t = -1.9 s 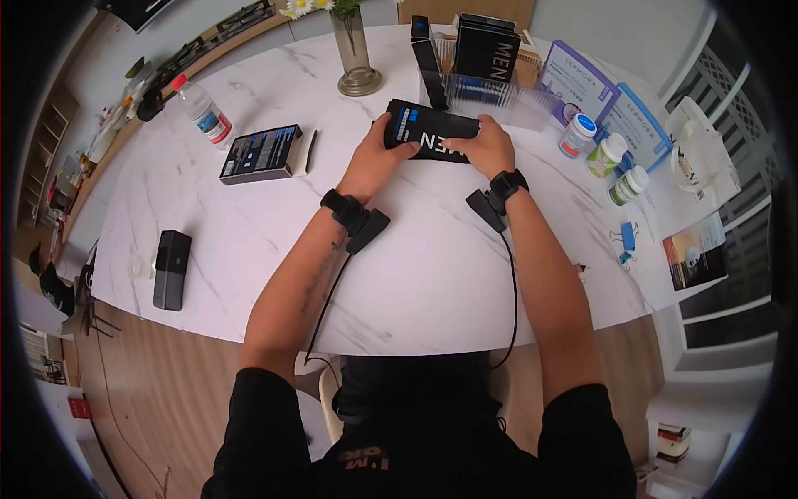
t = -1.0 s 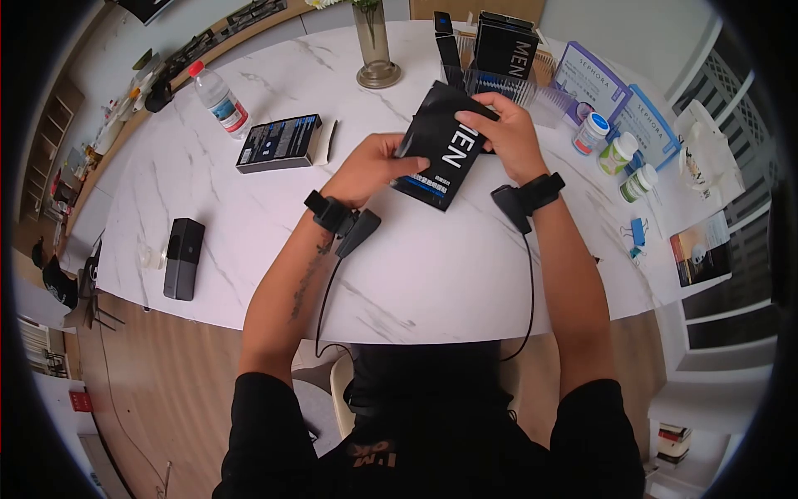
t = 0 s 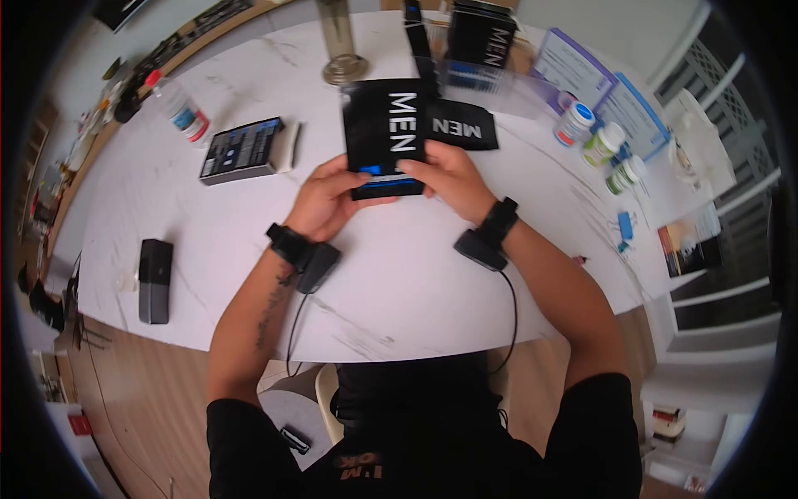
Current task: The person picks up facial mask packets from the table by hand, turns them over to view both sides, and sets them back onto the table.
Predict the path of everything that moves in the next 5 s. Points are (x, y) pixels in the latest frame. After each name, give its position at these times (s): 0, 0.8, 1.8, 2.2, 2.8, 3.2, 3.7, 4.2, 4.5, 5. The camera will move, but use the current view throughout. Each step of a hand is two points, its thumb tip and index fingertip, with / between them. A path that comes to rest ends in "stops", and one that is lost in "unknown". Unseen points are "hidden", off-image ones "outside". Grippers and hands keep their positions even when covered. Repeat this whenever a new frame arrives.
black MEN facial mask packet: (384, 137) (380, 139) (377, 139) (375, 150) (334, 153) (357, 157) stops
left hand: (365, 174)/(384, 156) (363, 174)/(380, 153) (340, 148)/(373, 147) (314, 146)/(311, 167) (359, 167)/(371, 147) (352, 162)/(365, 153) (309, 139)/(359, 140) (307, 139)/(357, 140) unknown
right hand: (404, 166)/(405, 169) (405, 167)/(399, 164) (413, 158)/(401, 162) (424, 147)/(406, 154) (388, 196)/(372, 188) (403, 171)/(401, 161) (402, 176)/(399, 168) (404, 176)/(400, 167) (404, 175)/(400, 167) (406, 170)/(402, 164)

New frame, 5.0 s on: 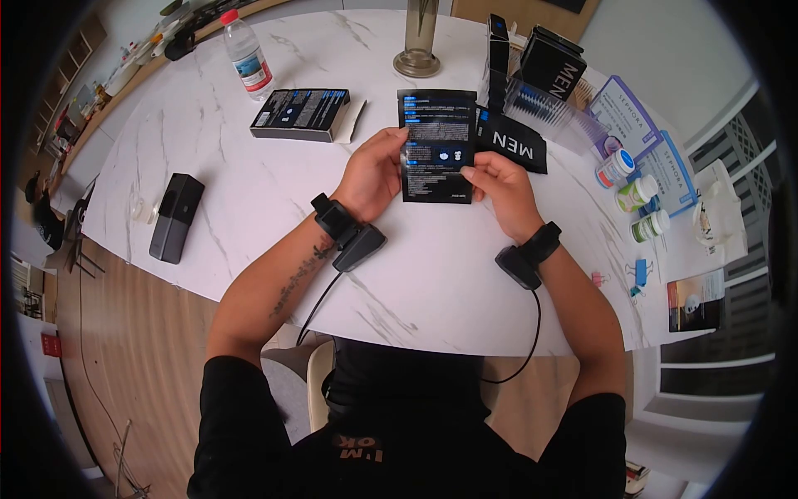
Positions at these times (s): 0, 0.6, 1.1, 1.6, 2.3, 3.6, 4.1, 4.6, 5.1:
black MEN facial mask packet: (436, 145) (441, 128) (392, 135) stops
black MEN facial mask packet: (506, 140) (506, 140) (506, 140) (500, 136) (503, 136) (458, 150) (462, 145) (456, 140) (456, 140)
left hand: (400, 126)/(421, 133) (421, 153)/(432, 148) (365, 120)/(346, 103) (367, 121)/(339, 107) (413, 143)/(429, 149) (428, 173)/(438, 158) (426, 184)/(440, 162) (425, 180)/(435, 161) (426, 166)/(436, 157)
right hand: (467, 171)/(463, 165) (454, 192)/(438, 184) (491, 156)/(483, 151) (508, 163)/(511, 139) (514, 157)/(513, 152) (468, 181)/(469, 182) (472, 177)/(470, 178) (469, 183)/(465, 177) (469, 183)/(463, 175)

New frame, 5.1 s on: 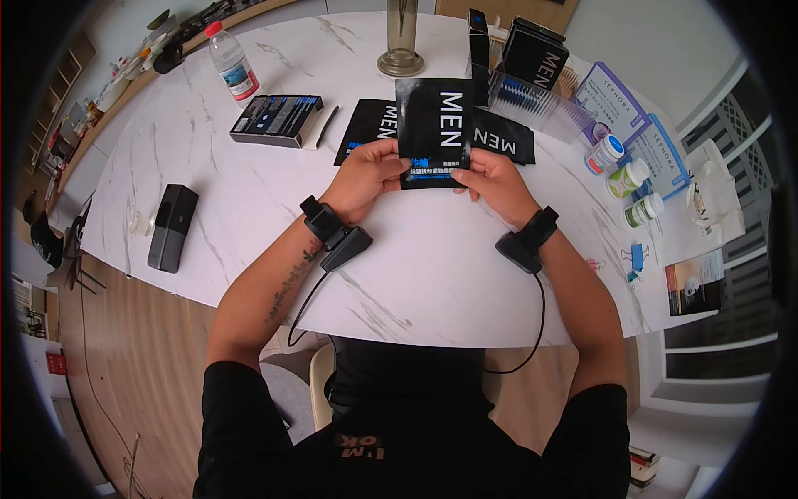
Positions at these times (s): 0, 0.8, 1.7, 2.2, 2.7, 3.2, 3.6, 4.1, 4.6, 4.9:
black MEN facial mask packet: (434, 133) (436, 135) (419, 125) (420, 142) (421, 142) (423, 139) (424, 137) (434, 132) (409, 143) (415, 152)
left hand: (410, 162)/(420, 153) (407, 152)/(420, 156) (419, 152)/(431, 141) (418, 158)/(430, 152) (410, 150)/(427, 149) (398, 137)/(423, 142) (405, 147)/(424, 145) (400, 158)/(405, 142) (415, 158)/(430, 145) (416, 164)/(421, 142)
right hand: (455, 176)/(449, 169) (471, 151)/(459, 165) (450, 176)/(435, 150) (452, 169)/(450, 162) (449, 174)/(445, 168) (452, 169)/(447, 163) (454, 166)/(449, 161) (461, 160)/(454, 156) (449, 181)/(433, 165) (454, 168)/(456, 167)

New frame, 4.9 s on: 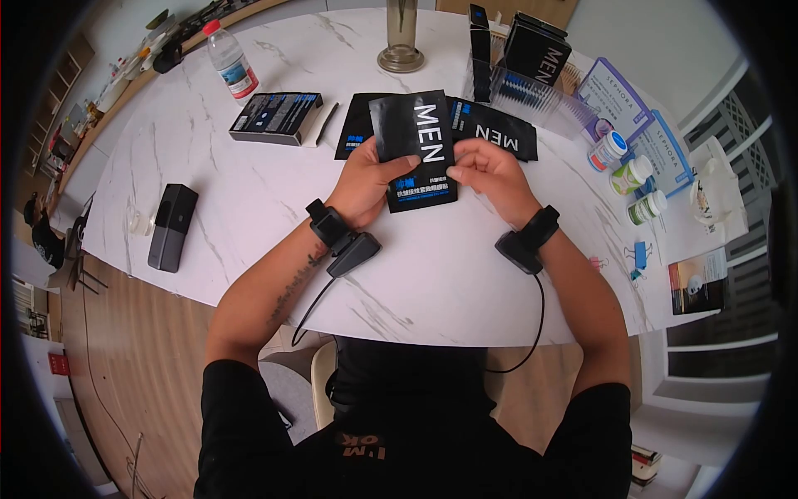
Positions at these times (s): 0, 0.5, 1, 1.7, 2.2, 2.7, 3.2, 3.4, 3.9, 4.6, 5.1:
black MEN facial mask packet: (415, 148) (387, 120) (376, 123) stops
black MEN facial mask packet: (490, 127) (490, 127) (482, 127) (490, 128) (487, 129) (448, 144) (452, 133) stops
left hand: (417, 161)/(422, 139) (371, 130)/(357, 100) (375, 125)/(385, 113) (389, 134)/(402, 134) (402, 142)/(420, 150) (416, 154)/(421, 146) (421, 166)/(432, 152) (420, 173)/(433, 154) (422, 179)/(434, 158) (419, 180)/(434, 155) (417, 172)/(431, 158)
right hand: (456, 164)/(458, 164) (467, 151)/(460, 140) (493, 147)/(502, 119) (497, 153)/(504, 151) (506, 144)/(500, 138) (493, 138)/(487, 113) (460, 167)/(460, 166) (459, 166)/(460, 167) (458, 171)/(454, 167) (461, 164)/(464, 171) (464, 159)/(460, 165)

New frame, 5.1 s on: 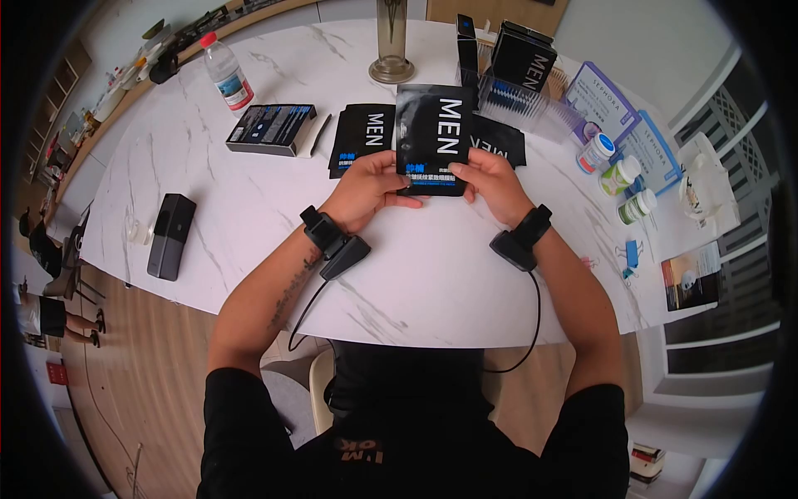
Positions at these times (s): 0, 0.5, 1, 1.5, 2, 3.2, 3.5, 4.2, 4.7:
black MEN facial mask packet: (434, 140) (443, 135) (443, 132) (419, 143) (427, 155) (425, 156) (425, 155) (430, 155) (437, 137)
left hand: (408, 180)/(422, 166) (392, 154)/(400, 146) (387, 154)/(397, 146) (408, 160)/(424, 149) (417, 173)/(427, 162) (388, 138)/(422, 146) (389, 138)/(421, 147) (400, 151)/(416, 152) (403, 151)/(424, 147)
right hand: (453, 166)/(450, 172) (467, 157)/(456, 157) (468, 154)/(456, 158) (456, 164)/(432, 156) (446, 176)/(448, 177) (446, 175)/(447, 177) (446, 174)/(446, 175) (458, 159)/(456, 165) (468, 149)/(451, 146)

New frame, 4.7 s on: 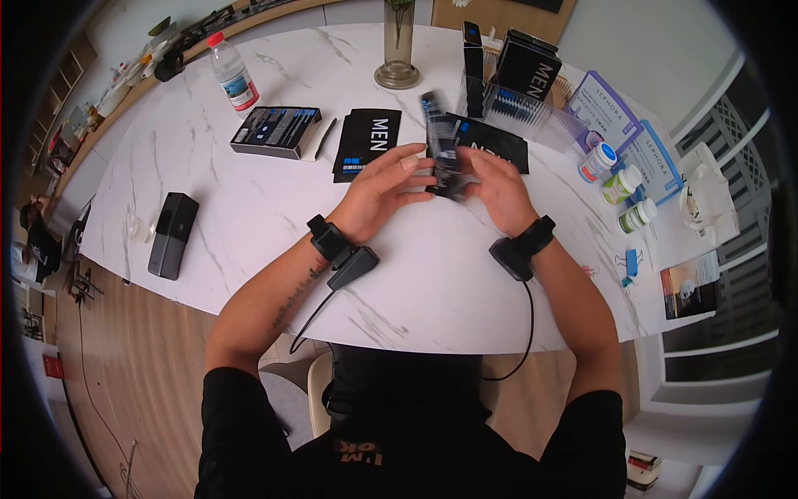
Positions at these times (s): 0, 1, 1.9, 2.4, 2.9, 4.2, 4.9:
black MEN facial mask packet: (441, 145) (359, 132) stops
black MEN facial mask packet: (490, 142) (474, 141) (481, 142) (480, 141) (446, 172) (438, 146) (430, 145)
left hand: (407, 158)/(428, 154) (362, 146)/(353, 133) (352, 151)/(350, 136) (363, 138)/(376, 135) (417, 181)/(416, 169) (413, 181)/(418, 174) (408, 180)/(417, 167)
right hand: (472, 157)/(455, 154) (486, 157)/(489, 141) (500, 159)/(493, 151) (493, 162)/(493, 157) (482, 155)/(478, 130) (449, 184)/(451, 184) (452, 177)/(444, 178)

